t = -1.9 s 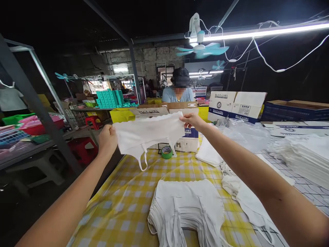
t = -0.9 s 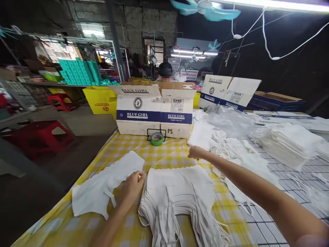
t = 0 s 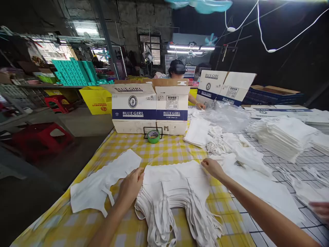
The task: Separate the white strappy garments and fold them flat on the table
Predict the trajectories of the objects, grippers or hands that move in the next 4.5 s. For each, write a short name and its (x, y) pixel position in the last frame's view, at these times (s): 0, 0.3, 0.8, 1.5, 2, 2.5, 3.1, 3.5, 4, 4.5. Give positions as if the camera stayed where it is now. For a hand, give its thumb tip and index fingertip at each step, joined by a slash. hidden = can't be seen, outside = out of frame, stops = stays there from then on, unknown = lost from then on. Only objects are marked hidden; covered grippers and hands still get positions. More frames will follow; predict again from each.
white strappy garment: (174, 178) (173, 177) (171, 175) (172, 163) (173, 123) (166, 114) (88, 175) (96, 183) (103, 176) (103, 176)
white strappy garment: hidden hidden hidden hidden (175, 182) (175, 182) (175, 182) (175, 182) (175, 182) (171, 176)
left hand: (143, 174)/(144, 170) (149, 170)/(146, 174) (150, 165)/(148, 168) (149, 153)/(150, 154) (140, 117)/(141, 118) (128, 105)/(129, 106) (50, 186)/(59, 183) (71, 192)/(72, 199) (112, 174)/(111, 174) (148, 169)/(149, 166)
right hand: (203, 162)/(203, 164) (198, 164)/(199, 165) (196, 162)/(195, 157) (195, 151)/(198, 154) (204, 113)/(203, 117) (198, 97)/(197, 100) (146, 132)/(149, 135) (125, 153)/(128, 155) (164, 149)/(164, 147) (196, 165)/(196, 164)

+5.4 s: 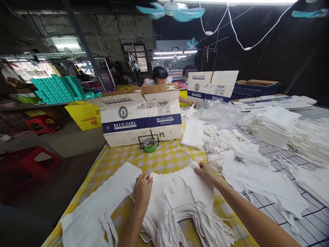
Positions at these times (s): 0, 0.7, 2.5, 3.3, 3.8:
white strappy garment: (175, 187) (168, 151) (94, 207) (101, 205) (101, 205)
left hand: (151, 178)/(151, 179) (135, 148)/(134, 149) (56, 229)/(62, 231) (100, 202)/(97, 201) (150, 182)/(149, 183)
right hand: (196, 169)/(199, 170) (199, 136)/(199, 141) (128, 167)/(132, 167) (154, 161)/(154, 159) (199, 171)/(200, 172)

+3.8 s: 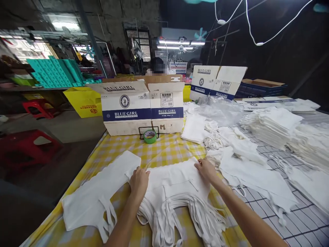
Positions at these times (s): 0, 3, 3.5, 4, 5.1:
white strappy garment: (172, 178) (123, 147) (96, 188) (102, 178) (111, 196)
white strappy garment: hidden (170, 187) (170, 187) (170, 187) (172, 176)
left hand: (149, 170)/(147, 172) (61, 146)/(59, 140) (66, 203)/(68, 210) (85, 191)/(78, 187) (149, 170)/(149, 168)
right hand: (197, 164)/(198, 165) (166, 117)/(167, 121) (128, 147)/(129, 151) unknown

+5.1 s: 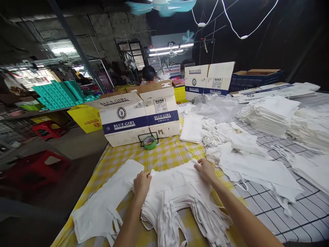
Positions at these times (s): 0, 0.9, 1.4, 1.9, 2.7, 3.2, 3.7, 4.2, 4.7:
white strappy garment: (174, 180) (167, 136) (154, 120) (151, 115) (137, 119) (108, 180) (112, 199) (111, 200) (110, 197)
left hand: (150, 176)/(151, 175) (130, 130)/(131, 128) (112, 110)/(112, 109) (108, 106)/(110, 105) (91, 113)/(94, 113) (57, 196)/(64, 185) (77, 218)/(77, 221) (78, 220)/(76, 223) unknown
right hand: (196, 164)/(198, 163) (201, 125)/(197, 117) (192, 106)/(191, 104) (186, 95)/(190, 99) (173, 98)/(176, 103) (150, 141)/(153, 143) (132, 164)/(135, 164) (134, 165)/(137, 165) (185, 158)/(186, 155)

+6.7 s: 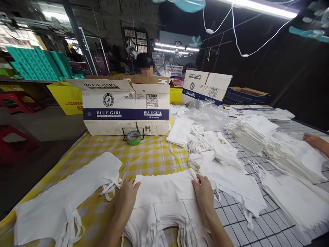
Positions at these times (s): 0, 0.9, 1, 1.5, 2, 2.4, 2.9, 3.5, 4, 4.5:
white strappy garment: (166, 191) (166, 190) (166, 190) (166, 190) (164, 144) (149, 118) (105, 147) (72, 198) (73, 188) (73, 188)
left hand: (138, 181)/(136, 181) (137, 181)/(135, 185) (137, 182)/(135, 186) (138, 178)/(138, 177) (128, 135)/(131, 135) (106, 104)/(111, 107) (20, 155)/(40, 151) (9, 220)/(18, 220) unknown
right hand: (195, 180)/(195, 176) (194, 181)/(194, 181) (194, 181)/(194, 181) (194, 181)/(193, 181) (200, 138)/(200, 141) (186, 107)/(185, 112) (152, 123)/(153, 128) (106, 162)/(107, 164) (128, 167)/(125, 160) (194, 181)/(194, 182)

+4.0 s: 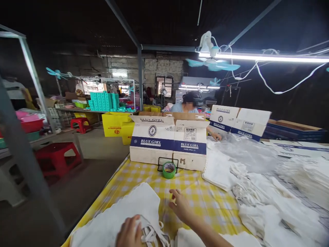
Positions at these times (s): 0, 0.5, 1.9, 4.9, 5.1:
white strappy garment: (198, 240) outside outside (148, 202) (148, 202)
right hand: (173, 203)/(169, 193) outside outside/(268, 242) (162, 198)/(162, 188) (206, 218)/(202, 205)

